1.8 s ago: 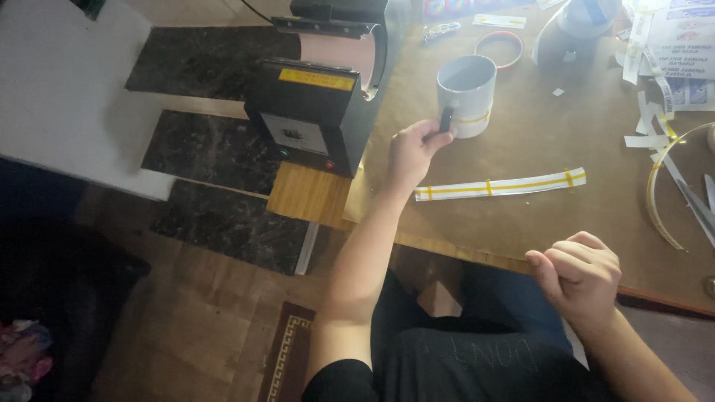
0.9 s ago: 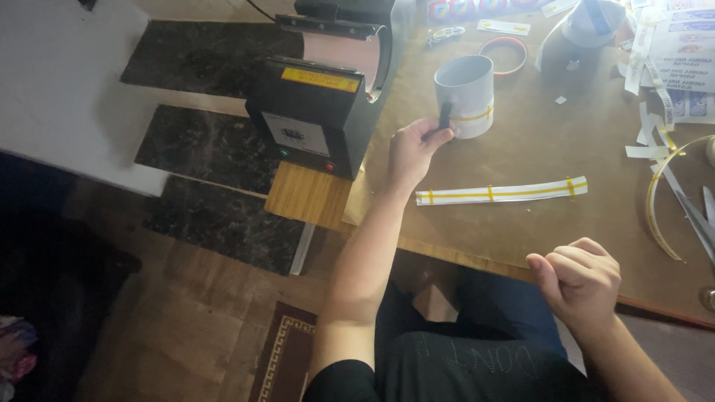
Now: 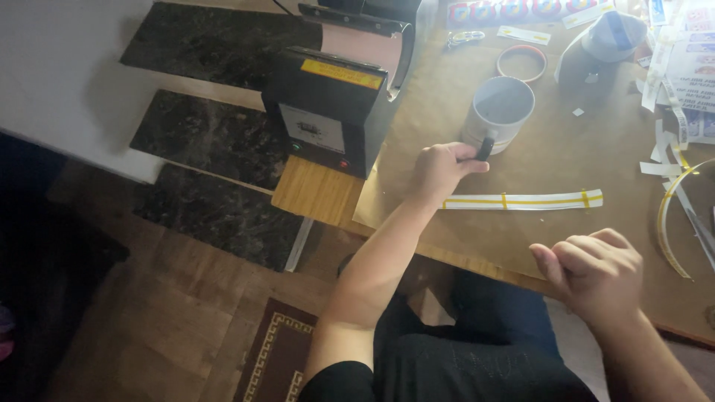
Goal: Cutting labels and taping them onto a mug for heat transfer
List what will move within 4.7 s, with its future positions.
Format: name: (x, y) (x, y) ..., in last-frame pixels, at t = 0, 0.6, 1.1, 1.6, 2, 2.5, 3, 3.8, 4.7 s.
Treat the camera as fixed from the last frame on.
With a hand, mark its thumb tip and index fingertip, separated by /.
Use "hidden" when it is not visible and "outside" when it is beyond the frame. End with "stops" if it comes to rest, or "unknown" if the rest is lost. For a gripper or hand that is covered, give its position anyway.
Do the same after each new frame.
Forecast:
white mug with dark handle: (499, 115) (499, 115) (501, 114) (525, 115) stops
left hand: (488, 167)/(480, 161) (461, 150)/(458, 146) (446, 148)/(448, 141) (445, 149)/(448, 138) (447, 150)/(446, 138) (452, 146)/(445, 140) (449, 145)/(444, 142) (451, 146)/(446, 144) (458, 145)/(450, 144)
right hand: (537, 242)/(565, 271) (538, 190)/(550, 199) (512, 139)/(537, 164) (559, 152)/(583, 159) (562, 168)/(580, 177) (538, 226)/(526, 219) (571, 193)/(526, 163) (563, 174)/(532, 149) (529, 148)/(538, 143)

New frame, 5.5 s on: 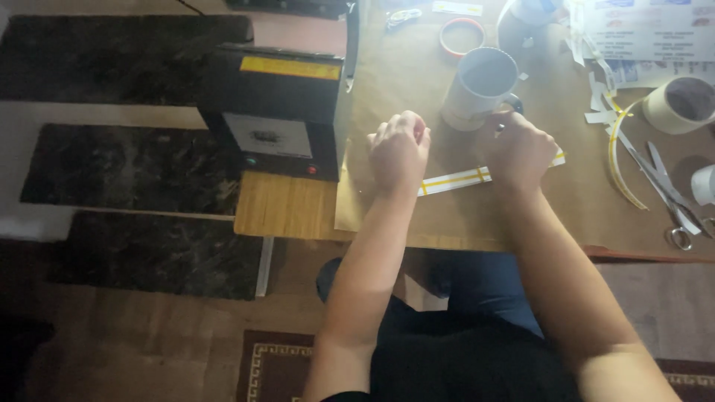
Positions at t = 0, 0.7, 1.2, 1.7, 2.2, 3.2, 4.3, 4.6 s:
white mug with dark handle: (479, 88) (479, 88) (479, 88) (479, 88) (479, 88) (464, 87) stops
left hand: (428, 132)/(420, 133) (429, 133)/(421, 135) (437, 132)/(425, 135) (492, 153)/(481, 145) (543, 141)/(506, 129) (481, 137)/(451, 141) (474, 142)/(445, 146) (474, 141)/(445, 149)
right hand: (498, 118)/(499, 128) (503, 128)/(506, 138) (505, 137)/(512, 144) (553, 106)/(552, 106) (533, 122)/(527, 116) (505, 138)/(504, 136) (522, 117)/(508, 107) (529, 107)/(501, 92)

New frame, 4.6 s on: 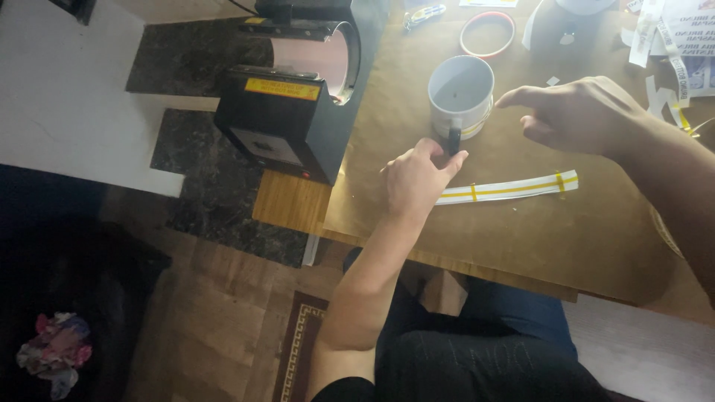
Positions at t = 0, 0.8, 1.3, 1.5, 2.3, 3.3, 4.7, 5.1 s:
printed transfer paper strip with yellow tape: (475, 126) (473, 127) (474, 127) (475, 128) (487, 118) (488, 119) (549, 100) (566, 102)
left hand: (463, 154)/(436, 159) (462, 156)/(436, 163) (462, 156)/(437, 162) (461, 156)/(437, 161) (462, 156)/(437, 161) (461, 156)/(440, 157) (425, 85)/(436, 74) (458, 39)/(422, 55)
right hand: (535, 119)/(507, 100) (531, 111)/(496, 104) (536, 106)/(507, 115) (528, 118)/(506, 122) (506, 141)/(468, 137) (524, 131)/(501, 142) (663, 128)/(620, 129) (679, 133)/(630, 127)

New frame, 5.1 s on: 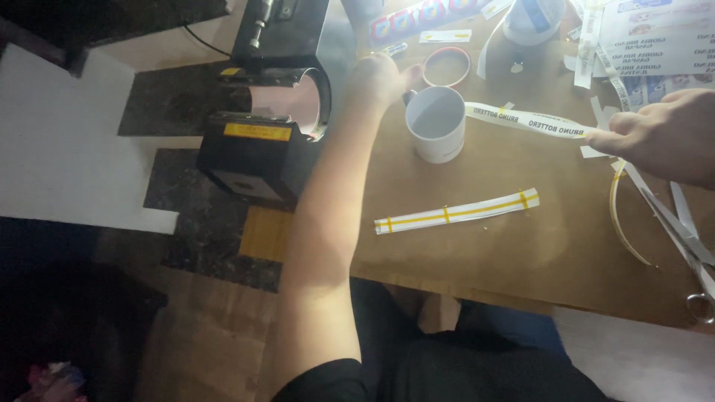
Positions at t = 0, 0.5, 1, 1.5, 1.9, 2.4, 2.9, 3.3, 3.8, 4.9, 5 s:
white mug with dark handle: (436, 124) (433, 133) (433, 142) (409, 124) (409, 124) (403, 116) (397, 110) (398, 123) stops
white ribbon printed BRUNO BOTTERO: (527, 121) (532, 122) (539, 113) (544, 110) (547, 109) (552, 122) (528, 176) (483, 185) (483, 185) (456, 183) (453, 185)
printed transfer paper strip with yellow tape: (527, 115) (530, 115) (541, 103) (546, 101) (548, 99) (552, 111) (536, 165) (495, 164) stops
left hand: (422, 66)/(392, 81) (418, 93)/(409, 75) (452, 100)/(440, 77) (444, 86)/(455, 93) (438, 87)/(459, 87) (439, 98)/(461, 80) (459, 106)/(448, 68) (488, 177)/(471, 165) (466, 170)/(459, 170) (448, 183)/(449, 189) (445, 187)/(446, 193)
right hand: (634, 135)/(590, 133) (628, 126)/(605, 134) (655, 114)/(633, 116) (665, 104)/(635, 106) (657, 105)/(635, 98) (667, 138)/(641, 122) (628, 225)/(595, 220) (608, 250)/(562, 247) (512, 133)/(506, 140) (496, 135)/(495, 140) (486, 139)/(478, 143)

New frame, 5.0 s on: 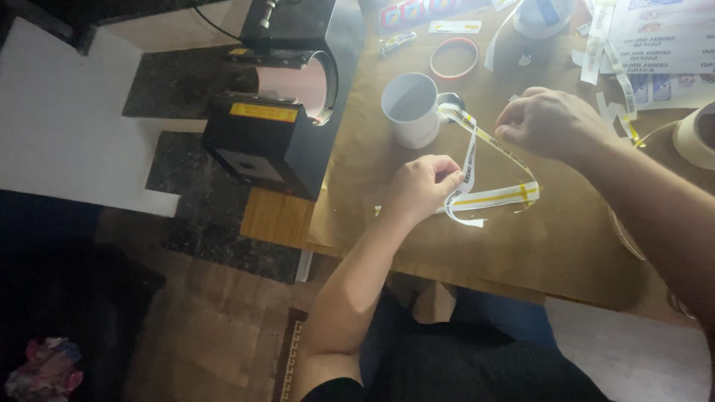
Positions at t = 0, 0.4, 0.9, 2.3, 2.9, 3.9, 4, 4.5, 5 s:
white ribbon printed BRUNO BOTTERO: (468, 173) (461, 173) (448, 171) (417, 218) (438, 207) (439, 205) (440, 207) (454, 201) (478, 192)
printed transfer paper strip with yellow tape: (508, 154) (507, 156) (511, 148) (450, 145) stops
left hand: (459, 175)/(459, 182) (452, 177)/(451, 187) (440, 184)/(440, 192) (402, 217)/(388, 219) (394, 217)/(388, 227) (415, 211)/(409, 222) (411, 202)/(418, 218) (389, 190)/(418, 222) (393, 198)/(410, 220)
right hand: (503, 128)/(494, 133) (483, 127)/(489, 141) (493, 122)/(494, 132) (464, 148)/(449, 209) (510, 137)/(492, 188) (511, 174)/(501, 173) (518, 174)/(505, 168) (551, 159)/(537, 150) (589, 150)/(571, 137)

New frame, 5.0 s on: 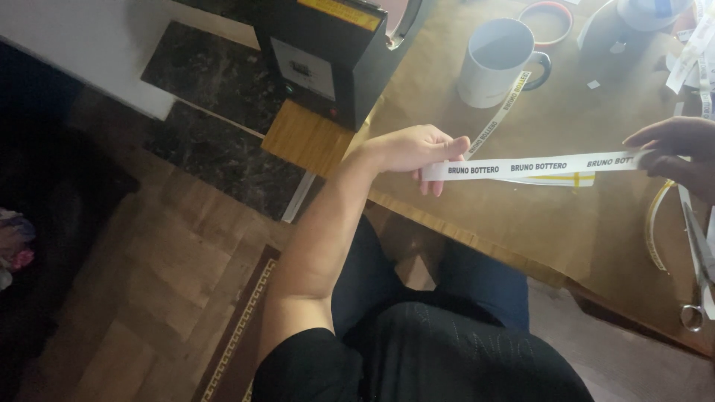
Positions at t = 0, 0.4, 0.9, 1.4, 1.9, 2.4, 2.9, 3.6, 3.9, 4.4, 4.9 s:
white ribbon printed BRUNO BOTTERO: (536, 166) (553, 155) (561, 153) (567, 158) (581, 172) (580, 174) (575, 173) (565, 169) (563, 160) (566, 149) (544, 154)
left hand: (468, 143)/(461, 175) (462, 169)/(458, 178) (464, 153)/(465, 153) (476, 182)/(469, 163) (471, 177)/(476, 164) (477, 159)/(475, 150) (475, 157)/(475, 149) (466, 156)/(465, 150) (462, 152)/(461, 146) (473, 148)/(467, 146) (499, 153)/(503, 144)
right hand: (643, 159)/(630, 142) (669, 164)/(648, 145) (668, 165)/(656, 140) (681, 165)/(667, 145) outside/(708, 152) (693, 188)/(686, 170) (683, 192)/(680, 174) (680, 183)/(677, 162) (675, 169)/(671, 151) (670, 154)/(659, 139) (560, 156)/(554, 116)

